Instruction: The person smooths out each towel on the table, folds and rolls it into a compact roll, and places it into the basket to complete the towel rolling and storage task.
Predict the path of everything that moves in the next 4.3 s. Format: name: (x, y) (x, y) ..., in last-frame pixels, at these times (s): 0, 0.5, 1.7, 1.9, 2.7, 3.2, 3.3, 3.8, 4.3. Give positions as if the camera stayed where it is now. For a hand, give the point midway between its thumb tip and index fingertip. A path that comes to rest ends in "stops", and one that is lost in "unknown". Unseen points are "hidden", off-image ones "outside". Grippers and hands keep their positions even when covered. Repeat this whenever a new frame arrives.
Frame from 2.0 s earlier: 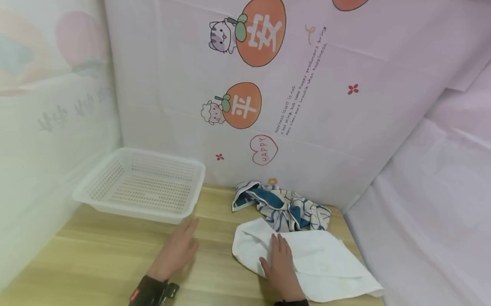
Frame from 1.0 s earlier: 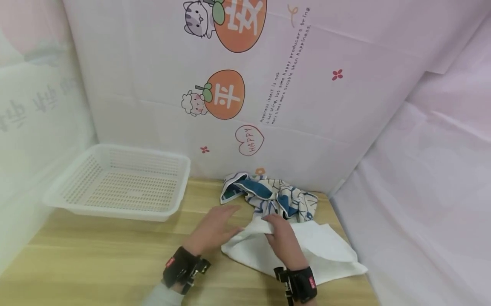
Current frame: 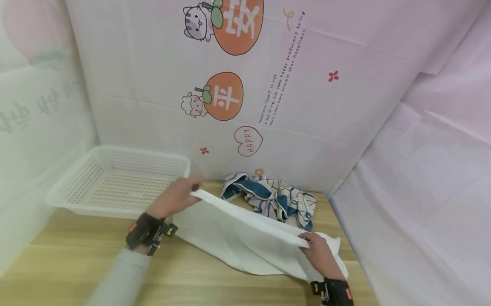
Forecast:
white towel: (257, 240) (263, 218) (258, 254) (258, 254) (253, 254) (258, 253) (259, 253) (264, 246) (265, 247)
left hand: (206, 196) (204, 155) (202, 258) (214, 221) (219, 209) (215, 203) (213, 202) (212, 189) (212, 188)
right hand: (303, 242) (338, 199) (336, 279) (333, 248) (316, 224) (330, 233) (333, 232) (341, 211) (346, 221)

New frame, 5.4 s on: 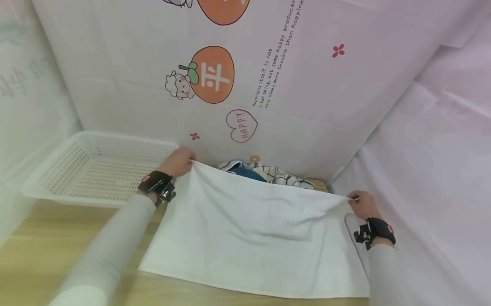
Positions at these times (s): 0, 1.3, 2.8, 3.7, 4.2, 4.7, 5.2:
white towel: (261, 234) (257, 234) (254, 237) (253, 236) (254, 240) (251, 239) (252, 236)
left hand: (197, 162) (173, 221) (182, 243) (185, 244) (188, 256) (200, 216) (198, 215)
right hand: (353, 200) (371, 250) unknown

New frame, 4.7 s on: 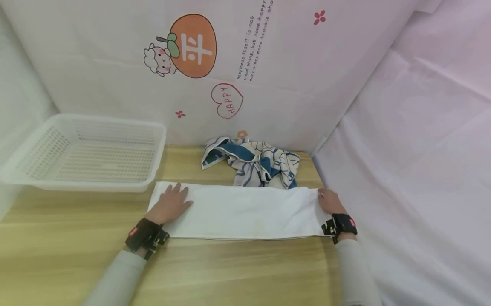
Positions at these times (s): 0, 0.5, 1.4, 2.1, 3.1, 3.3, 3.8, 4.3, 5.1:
white towel: (244, 212) (245, 210) (244, 215) (231, 213) (219, 210) (218, 210) (206, 201) (198, 210) (197, 212)
left hand: (193, 195) (191, 194) (207, 176) (222, 177) (226, 197) (224, 194) (179, 179) (152, 205) (148, 203)
right hand: (322, 193) (330, 198) (339, 216) (302, 189) (223, 194) (229, 188) (234, 186) (232, 191) (245, 188)

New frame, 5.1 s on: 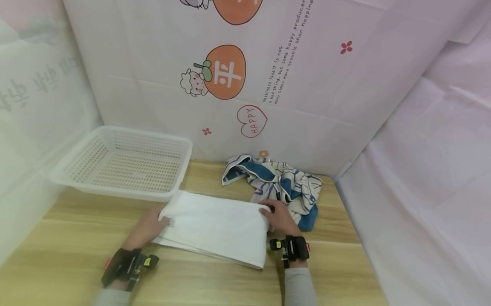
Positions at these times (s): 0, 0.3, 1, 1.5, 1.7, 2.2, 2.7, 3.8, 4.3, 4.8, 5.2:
white towel: (216, 227) (213, 229) (216, 227) (218, 235) (218, 235) (216, 236) (218, 236) (203, 221) (203, 216) (204, 214) (204, 211)
left hand: (171, 214) (166, 217) (204, 214) (213, 212) (211, 214) (208, 215) (200, 207) (203, 213) (206, 242) (208, 251) (204, 238)
right hand: (264, 206) (264, 207) (245, 222) (244, 221) (240, 204) (235, 196) (234, 192) (211, 213) (215, 224) (218, 251) (218, 236)

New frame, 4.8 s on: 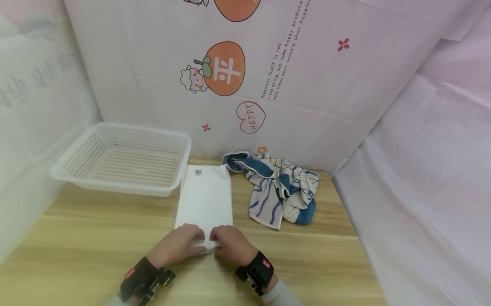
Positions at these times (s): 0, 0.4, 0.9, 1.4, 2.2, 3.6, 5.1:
white towel: (205, 209) (205, 206) (205, 201) (206, 199) (207, 196) (211, 203) (209, 214)
left hand: (208, 245) (205, 233) (206, 218) (209, 218) (208, 209) (211, 211) (211, 208)
right hand: (219, 245) (219, 230) (219, 227) (221, 219) (221, 216) (220, 215) (218, 212)

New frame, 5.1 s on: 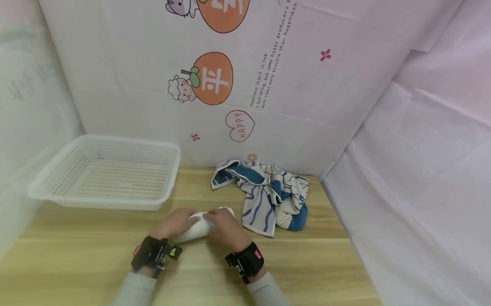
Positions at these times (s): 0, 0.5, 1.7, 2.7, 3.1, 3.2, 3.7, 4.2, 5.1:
white towel: (201, 224) (203, 223) (207, 221) (202, 189) (168, 148) (161, 146) (154, 161) (158, 170) (155, 173)
left hand: (204, 217) (207, 221) (209, 222) (200, 197) (169, 164) (163, 161) (155, 167) (162, 173) (201, 169)
right hand: (210, 222) (211, 215) (214, 221) (209, 187) (185, 147) (181, 148) (172, 175) (173, 176) (249, 181)

